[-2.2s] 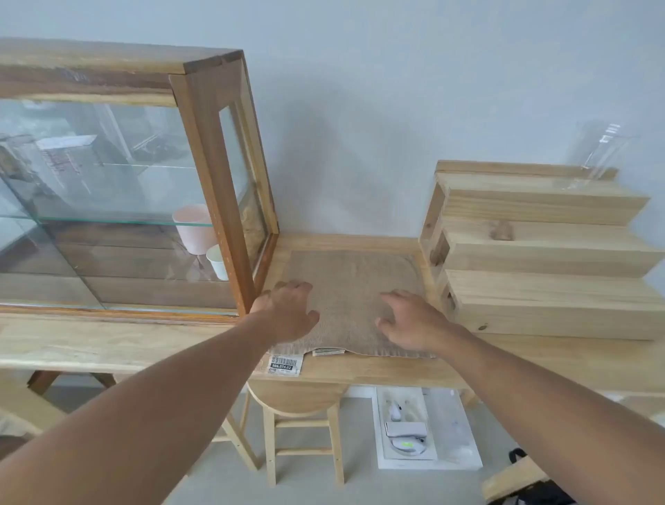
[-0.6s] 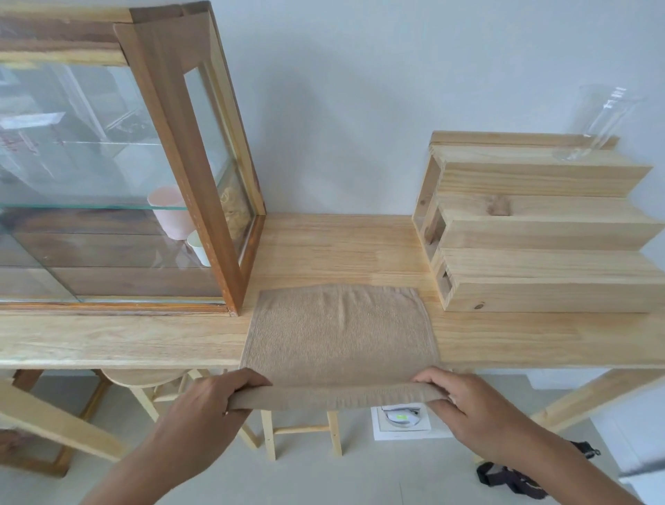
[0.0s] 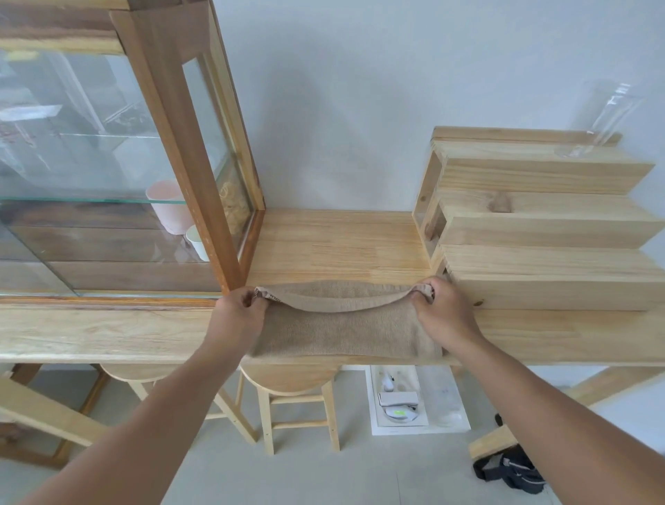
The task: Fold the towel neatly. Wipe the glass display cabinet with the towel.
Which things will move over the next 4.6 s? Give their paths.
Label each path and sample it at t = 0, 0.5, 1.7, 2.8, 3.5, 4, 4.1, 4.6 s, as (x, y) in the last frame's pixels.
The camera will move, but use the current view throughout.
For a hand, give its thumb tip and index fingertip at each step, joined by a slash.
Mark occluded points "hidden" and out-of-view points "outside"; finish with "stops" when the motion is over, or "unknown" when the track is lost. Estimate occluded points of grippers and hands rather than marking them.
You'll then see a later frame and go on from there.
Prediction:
beige towel: (341, 321) (339, 318) (342, 328) (215, 180) (136, 119) (161, 216) (154, 218) (143, 114)
left hand: (262, 294)/(267, 302) (317, 326)/(318, 303) (298, 359)/(311, 329) (150, 275)/(149, 238) outside outside outside outside
right hand: (417, 292)/(412, 292) (369, 317)/(364, 300) (341, 345)/(329, 352) (219, 100)/(210, 116) (114, 57)/(123, 53) (175, 176)/(173, 202) (178, 178)/(167, 211) (147, 54)/(153, 56)

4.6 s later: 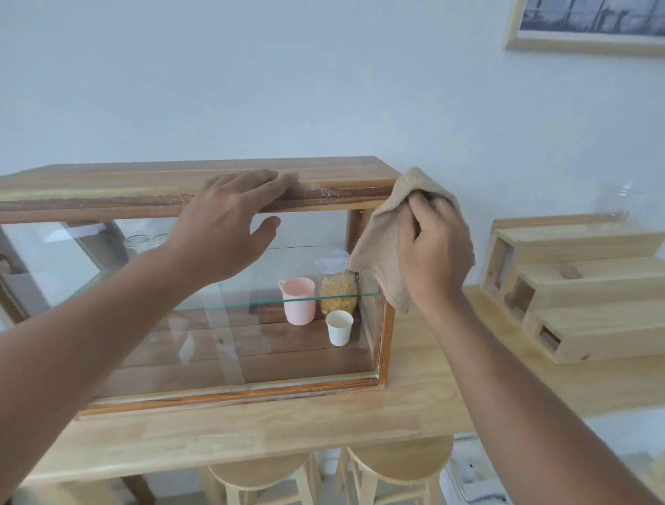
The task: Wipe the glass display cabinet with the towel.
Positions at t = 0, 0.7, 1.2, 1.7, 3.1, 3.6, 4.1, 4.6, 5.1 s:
beige towel: (388, 237) (379, 258) (310, 272) (348, 303) (279, 296) (341, 354) (241, 282) (278, 296) (287, 274)
left hand: (271, 215)/(288, 171) (266, 209)/(285, 172) (229, 209)/(247, 176) (223, 210)/(246, 178) (221, 212)/(245, 180) (223, 212)/(247, 180) (217, 211)/(243, 180) (172, 214)/(183, 181) (172, 213)/(183, 181)
right hand: (413, 205)/(406, 205) (399, 248)/(393, 255) (326, 246)/(331, 250) (364, 285)/(367, 289) (291, 264)/(285, 268) (355, 339)/(357, 347) (256, 255)/(251, 260) (296, 273)/(290, 281) (301, 242)/(303, 247)

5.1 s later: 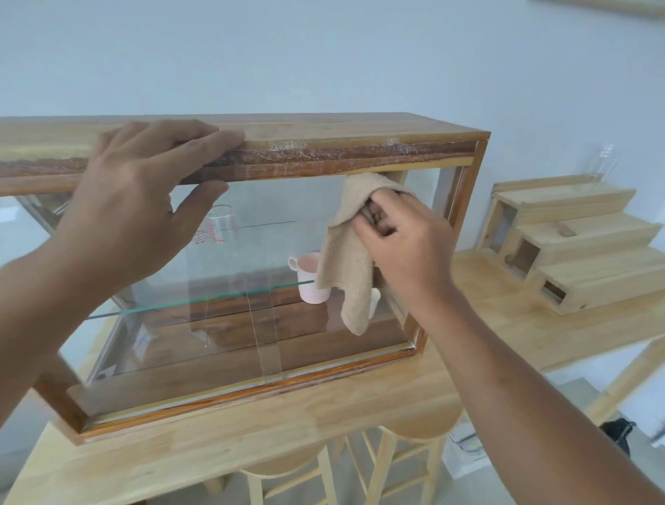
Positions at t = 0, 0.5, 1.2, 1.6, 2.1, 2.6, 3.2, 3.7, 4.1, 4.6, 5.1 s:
beige towel: (351, 248) (344, 288) (391, 333) (328, 341) (384, 366) (278, 373) (232, 286) (255, 374) (232, 375) (188, 255) (171, 325)
left hand: (216, 177)/(228, 134) (217, 180)/(231, 137) (222, 182)/(241, 138) (216, 179)/(225, 135) (224, 183)/(239, 132) (212, 188)/(227, 132) outside outside outside outside outside
right hand: (366, 209)/(371, 215) (356, 270)/(350, 282) (403, 318)/(411, 321) (322, 348)/(319, 354) (397, 339)/(398, 341) (288, 339)/(291, 348) (254, 233)/(253, 243) (271, 358)/(269, 369) (250, 346)/(251, 355) (217, 204)/(210, 212) (191, 271)/(193, 297)

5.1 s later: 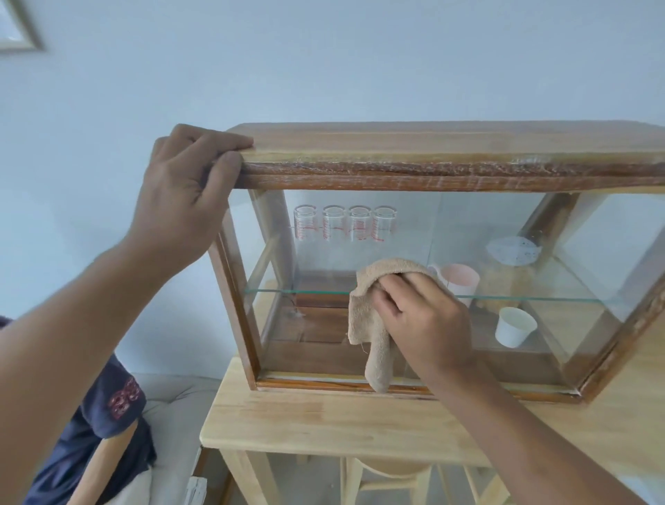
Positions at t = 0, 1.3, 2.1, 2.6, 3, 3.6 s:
beige towel: (370, 314) (233, 272) (344, 274) (249, 307) (242, 314) (312, 343)
right hand: (394, 269)/(388, 293) (230, 214)/(233, 209) (356, 229)/(353, 229) (252, 278)/(246, 274) (252, 284)/(246, 280) (323, 315)/(317, 319)

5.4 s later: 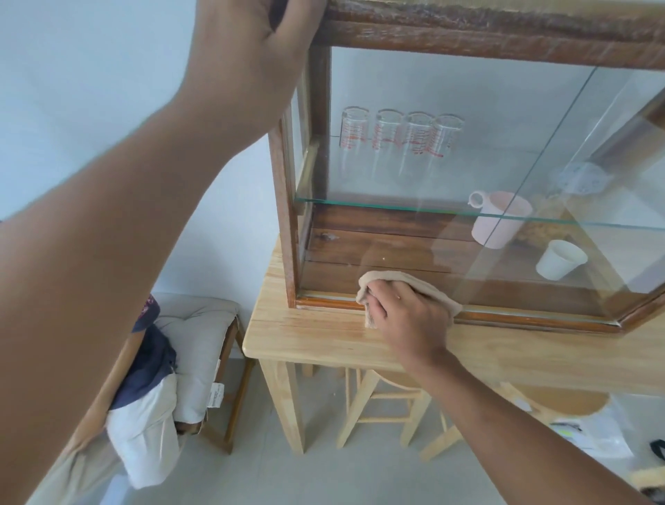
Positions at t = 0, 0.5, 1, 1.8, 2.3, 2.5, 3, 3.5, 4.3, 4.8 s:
beige towel: (390, 286) (313, 278) (381, 335) (379, 337) (509, 336) (482, 336) (587, 353) (349, 327) (585, 363) (598, 357)
left hand: outside/(257, 41) outside/(309, 27) (275, 301)/(274, 279) (289, 338)/(284, 314) (291, 335)/(285, 312) (289, 335)/(281, 313) (295, 334)/(289, 311) (287, 338)/(287, 315) unknown
right hand: (383, 284)/(380, 288) (306, 276)/(307, 276) (407, 320)/(409, 323) (394, 318)/(390, 320) (509, 335)/(510, 331) (476, 332)/(468, 320) (597, 348)/(597, 340) (320, 337)/(315, 329) (591, 353)/(575, 339) (579, 358)/(549, 341)

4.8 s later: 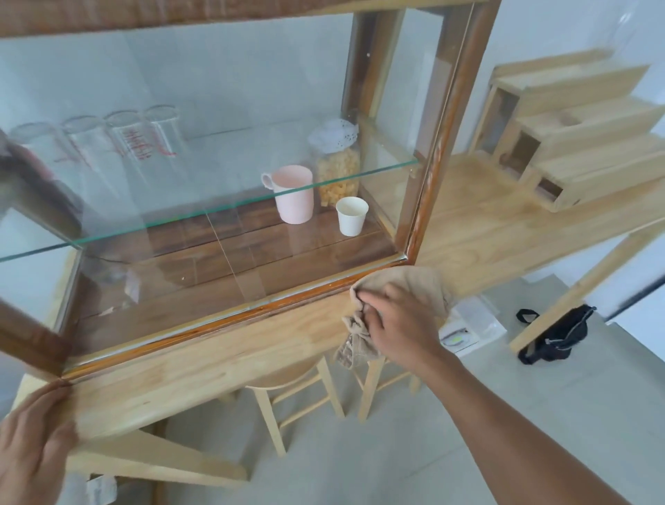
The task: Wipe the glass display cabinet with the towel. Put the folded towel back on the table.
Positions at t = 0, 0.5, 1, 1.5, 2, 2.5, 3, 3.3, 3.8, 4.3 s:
beige towel: (390, 297) (360, 337) (362, 424) (450, 426) (572, 295) (549, 207) (519, 170) (502, 163) (524, 154) (474, 201)
right hand: (373, 306)/(355, 297) (396, 311)/(369, 304) (389, 383)/(353, 360) (515, 391)/(483, 383) (612, 270)/(603, 248) (578, 196)/(574, 168) (559, 135)/(550, 157) (540, 132)/(534, 163) (542, 126)/(556, 138) (486, 180)/(473, 173)

